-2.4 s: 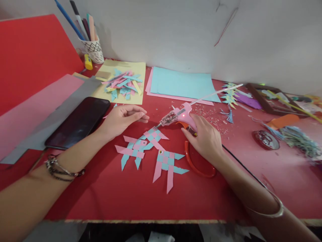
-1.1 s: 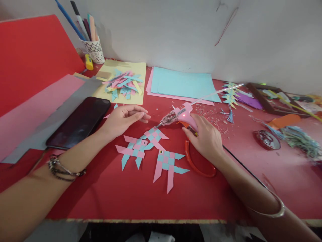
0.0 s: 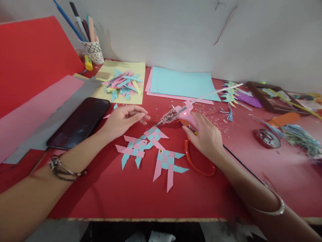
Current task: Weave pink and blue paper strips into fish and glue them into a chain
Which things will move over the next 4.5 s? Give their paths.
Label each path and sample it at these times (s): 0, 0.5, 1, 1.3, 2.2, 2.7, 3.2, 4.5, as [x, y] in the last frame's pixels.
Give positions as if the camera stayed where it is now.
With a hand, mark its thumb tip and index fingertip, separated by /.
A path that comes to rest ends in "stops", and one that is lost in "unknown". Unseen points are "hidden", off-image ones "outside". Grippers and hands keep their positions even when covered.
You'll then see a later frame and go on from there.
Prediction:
pink hot glue gun: [183, 114] [183, 114] [182, 115] [182, 115] [184, 113] [184, 112] [190, 110] [216, 109]
left hand: [145, 114]/[146, 115] [144, 113]/[146, 114] [144, 113]/[146, 114] [143, 113]/[145, 113] [146, 117]/[145, 116] [148, 125]/[148, 127] [146, 122]/[146, 124] [149, 121]/[146, 121]
right hand: [185, 126]/[188, 116] [184, 126]/[188, 116] [185, 126]/[187, 116] [185, 126]/[188, 115] [185, 126]/[188, 115] [186, 125]/[189, 115] [190, 122]/[194, 113] [212, 116]/[217, 115]

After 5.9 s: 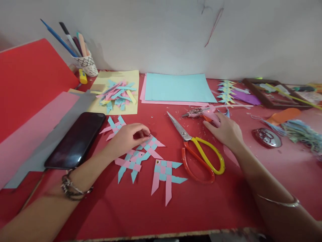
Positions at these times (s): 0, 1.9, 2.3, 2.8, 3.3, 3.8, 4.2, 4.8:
left hand: [150, 137]/[149, 137] [145, 136]/[149, 142] [147, 136]/[149, 137] [147, 135]/[150, 141] [147, 134]/[150, 137] [152, 149]/[145, 132] [136, 136]/[133, 125] [125, 159]/[129, 141]

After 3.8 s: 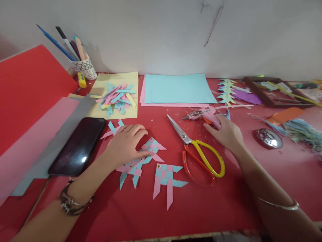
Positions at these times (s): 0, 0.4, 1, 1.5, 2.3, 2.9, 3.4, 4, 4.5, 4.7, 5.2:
pink and blue woven paper fish: [134, 166] [134, 166] [130, 166] [140, 144] [140, 144] [140, 144] [140, 144] [140, 144] [141, 153] [128, 149] [117, 147]
pink and blue woven paper fish: [115, 128] [115, 128] [115, 128] [114, 131] [114, 135] [116, 143] [115, 146] [107, 140] [153, 143] [142, 138] [137, 125]
left hand: [153, 153]/[146, 135] [137, 141]/[134, 129] [127, 164]/[130, 145] [139, 128]/[140, 122] [118, 135]/[117, 124] [119, 139]/[120, 133] [111, 138]/[113, 133] [110, 140]/[108, 132] [154, 140]/[150, 148] [142, 137]/[135, 145] [134, 128]/[131, 134]

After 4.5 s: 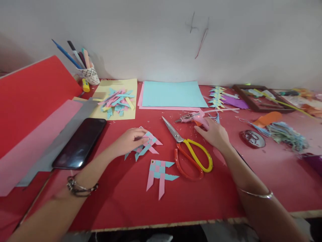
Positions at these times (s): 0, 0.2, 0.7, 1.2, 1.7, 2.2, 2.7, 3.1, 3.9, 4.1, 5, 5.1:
pink hot glue gun: [197, 117] [198, 117] [198, 116] [198, 116] [199, 115] [204, 111] [183, 117] [169, 127] stops
pink and blue woven paper fish: [137, 150] [125, 147] [115, 143] [104, 140] stops
pink and blue woven paper fish: [148, 141] [138, 136] [134, 124] [141, 141] stops
left hand: [149, 137]/[145, 145] [138, 135]/[132, 143] [132, 127]/[128, 132] [144, 124]/[147, 121] [147, 122]/[147, 124] [147, 122]/[146, 125] [132, 122]/[132, 124] [138, 131]/[138, 134] [142, 136]/[141, 139] stops
right hand: [197, 126]/[200, 123] [197, 126]/[199, 123] [197, 126]/[199, 123] [196, 126]/[199, 122] [197, 125]/[201, 122] [201, 120]/[204, 119] [182, 129]/[187, 120] [171, 139]/[175, 128] stops

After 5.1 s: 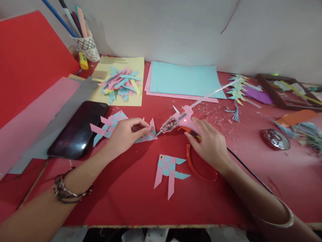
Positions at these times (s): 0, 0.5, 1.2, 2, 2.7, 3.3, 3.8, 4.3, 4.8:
pink hot glue gun: [183, 120] [189, 116] [194, 112] [195, 112] [195, 112] [196, 112] [196, 112] [206, 109] [236, 103]
left hand: [151, 129]/[149, 132] [151, 129]/[149, 133] [152, 135]/[152, 138] [151, 133]/[151, 137] [151, 135]/[152, 139] [150, 136]/[152, 139] [149, 135]/[153, 138] [144, 132]/[145, 110] [144, 130]/[146, 112]
right hand: [187, 132]/[189, 121] [188, 130]/[193, 118] [194, 127]/[199, 115] [193, 127]/[199, 115] [194, 126]/[199, 115] [193, 126]/[199, 115] [194, 126]/[199, 116] [201, 122]/[206, 113] [228, 113]/[232, 115]

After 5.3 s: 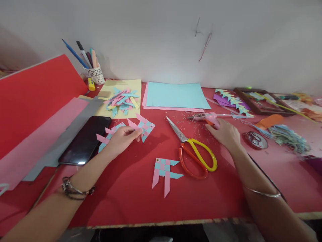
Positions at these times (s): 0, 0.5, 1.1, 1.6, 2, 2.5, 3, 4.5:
pink and blue woven paper fish: [163, 168] [163, 168] [163, 168] [163, 168] [163, 168] [163, 168] [164, 168] [167, 158]
pink and blue woven paper fish: [145, 127] [147, 126] [152, 130] [159, 133] [167, 143] [164, 144] [147, 127] [156, 141]
left hand: [143, 129]/[137, 141] [143, 128]/[139, 140] [147, 131]/[147, 142] [155, 136]/[152, 141] [166, 149]/[163, 151] [161, 149]/[156, 157] [148, 132]/[144, 139] [166, 162]/[164, 162]
right hand: [207, 125]/[212, 128] [206, 125]/[213, 128] [212, 120]/[211, 122] [182, 138]/[180, 143] [172, 150]/[171, 152] [173, 148]/[173, 154] [162, 181]/[154, 157] [170, 157]/[168, 149]

